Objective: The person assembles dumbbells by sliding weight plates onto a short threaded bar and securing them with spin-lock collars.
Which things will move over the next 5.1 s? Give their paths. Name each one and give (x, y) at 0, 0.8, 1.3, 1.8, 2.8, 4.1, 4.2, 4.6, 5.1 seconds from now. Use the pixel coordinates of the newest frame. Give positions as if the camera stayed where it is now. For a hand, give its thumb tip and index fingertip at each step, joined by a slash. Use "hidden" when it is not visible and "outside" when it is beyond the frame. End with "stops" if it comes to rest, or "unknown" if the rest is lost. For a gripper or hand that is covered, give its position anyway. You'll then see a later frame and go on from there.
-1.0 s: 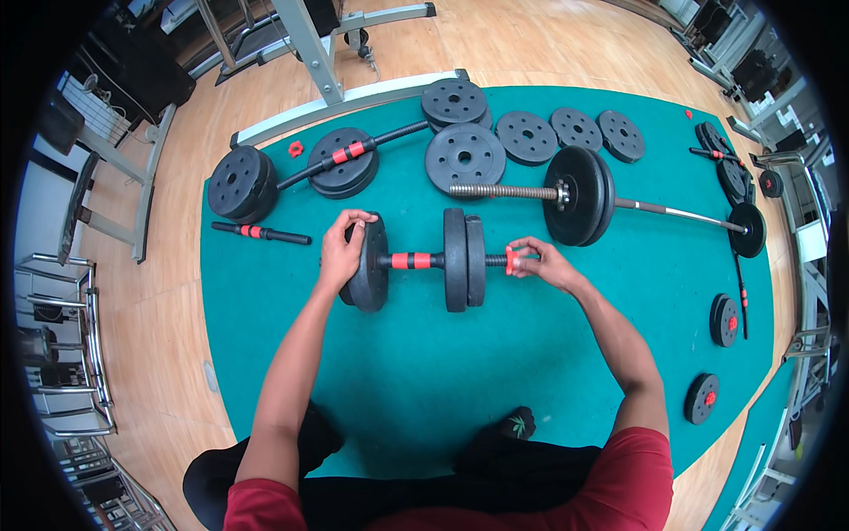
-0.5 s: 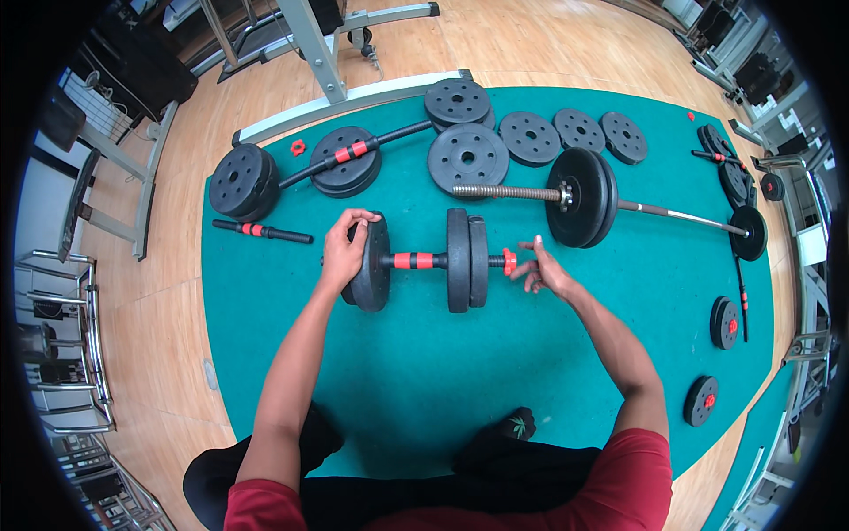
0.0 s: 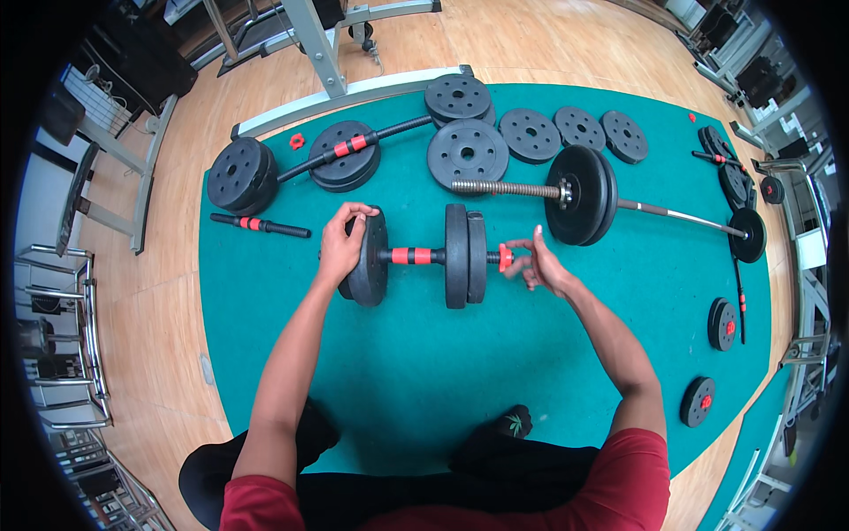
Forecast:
right hand: (539, 225)/(506, 249) (509, 276)/(505, 266) (501, 264)/(498, 235) (501, 262)/(499, 242) (499, 244)/(498, 242) (530, 227)/(503, 239) (530, 230)/(504, 244) (503, 251)/(508, 229) (491, 255)/(491, 242)

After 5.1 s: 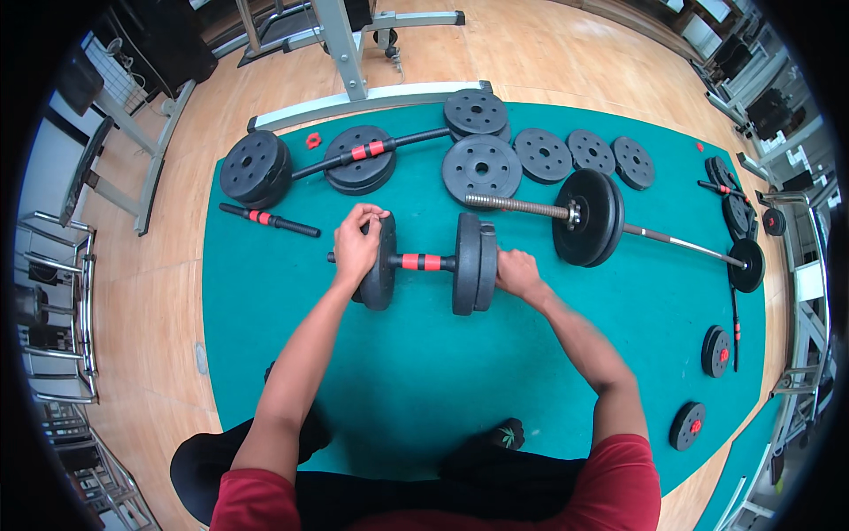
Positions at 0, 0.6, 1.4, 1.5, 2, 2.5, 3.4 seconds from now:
right hand: (497, 269)/(498, 257) (500, 270)/(503, 257) (503, 270)/(500, 252) (503, 266)/(501, 256) (498, 262)/(501, 259) (496, 269)/(497, 258) (432, 284)/(429, 258)

